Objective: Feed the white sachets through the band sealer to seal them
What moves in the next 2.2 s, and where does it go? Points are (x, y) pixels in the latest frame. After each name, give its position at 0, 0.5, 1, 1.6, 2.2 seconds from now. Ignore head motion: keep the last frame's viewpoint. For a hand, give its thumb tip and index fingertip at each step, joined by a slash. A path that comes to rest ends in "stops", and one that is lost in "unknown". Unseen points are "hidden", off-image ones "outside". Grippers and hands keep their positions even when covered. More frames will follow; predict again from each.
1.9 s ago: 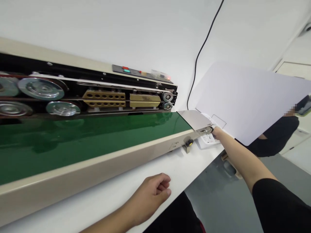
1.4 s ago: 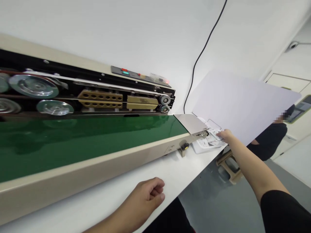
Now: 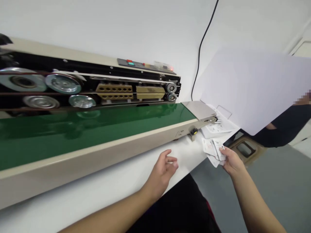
bunch of white sachets: (214, 151) (175, 170) (174, 164) stops
left hand: (176, 161)/(171, 152) (175, 158)/(175, 159) (172, 154)/(176, 155) (169, 152)/(173, 155) (175, 159)/(175, 157)
right hand: (218, 149)/(216, 145) (177, 163)/(179, 156) (176, 161)/(183, 150) (176, 161)/(181, 153) (182, 159)/(180, 153)

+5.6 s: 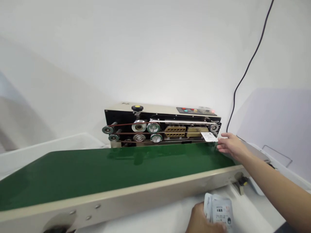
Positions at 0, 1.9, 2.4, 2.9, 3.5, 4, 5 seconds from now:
bunch of white sachets: hidden (221, 213) (222, 221) (221, 215) (220, 214) (220, 214) (221, 226)
white sachet: (209, 137) (170, 139) (170, 139) (170, 139) (170, 139) (170, 139) hidden
white sachet: hidden (231, 215) (270, 165) (232, 138) (222, 137) (216, 137) (198, 138)

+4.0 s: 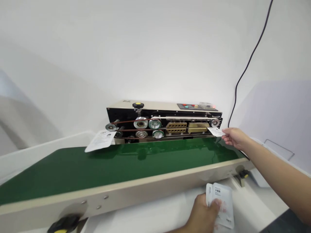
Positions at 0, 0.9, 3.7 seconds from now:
bunch of white sachets: (221, 204) (221, 215) (220, 201)
white sachet: (216, 131) (199, 133) (199, 133)
white sachet: hidden (225, 206) (207, 131)
right hand: (222, 131)/(222, 132) (230, 213)/(229, 205) (218, 130)/(219, 131)

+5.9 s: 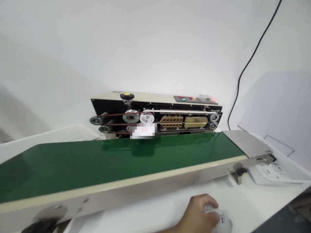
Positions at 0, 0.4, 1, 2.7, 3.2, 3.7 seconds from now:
bunch of white sachets: (220, 221) (217, 210) (216, 209) (215, 212) (211, 206) (210, 205)
white sachet: hidden hidden (222, 127) (196, 129) stops
left hand: (218, 217)/(216, 207) (215, 214)/(215, 206) (216, 216)/(217, 206) (211, 207)/(210, 196) (208, 203)/(206, 192) (207, 201)/(206, 191)

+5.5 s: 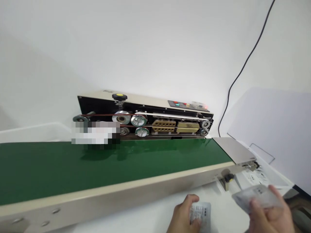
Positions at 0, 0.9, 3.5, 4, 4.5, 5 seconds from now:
white sachet: (256, 199) (210, 132) (152, 136) stops
white sachet: hidden hidden (202, 222) (203, 221) (202, 216) (205, 212)
left hand: (195, 223)/(197, 201) (194, 221)/(198, 202) (197, 229)/(198, 207) (196, 229)/(199, 206) (196, 218)/(197, 197) (198, 217)/(198, 209)
right hand: (257, 187)/(272, 182) (216, 135)/(219, 132) unknown

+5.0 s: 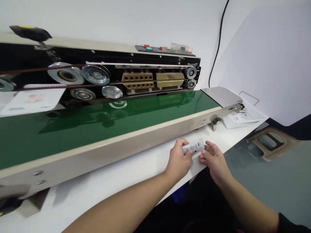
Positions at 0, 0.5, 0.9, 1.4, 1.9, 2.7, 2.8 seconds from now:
white sachet: (194, 147) (206, 149) (202, 147) (252, 121) (215, 78) (198, 83) (196, 83)
left hand: (189, 151)/(189, 146) (200, 157)/(203, 160) (197, 157)/(205, 157) (202, 163)/(201, 156) (201, 168)/(201, 154) (202, 163)/(203, 152) (202, 164)/(204, 152)
right hand: (201, 149)/(206, 142) (204, 151)/(195, 151) (200, 146)/(196, 146) (249, 122)/(248, 120) (217, 81)/(218, 79) (205, 84)/(206, 81) (203, 84)/(204, 80)

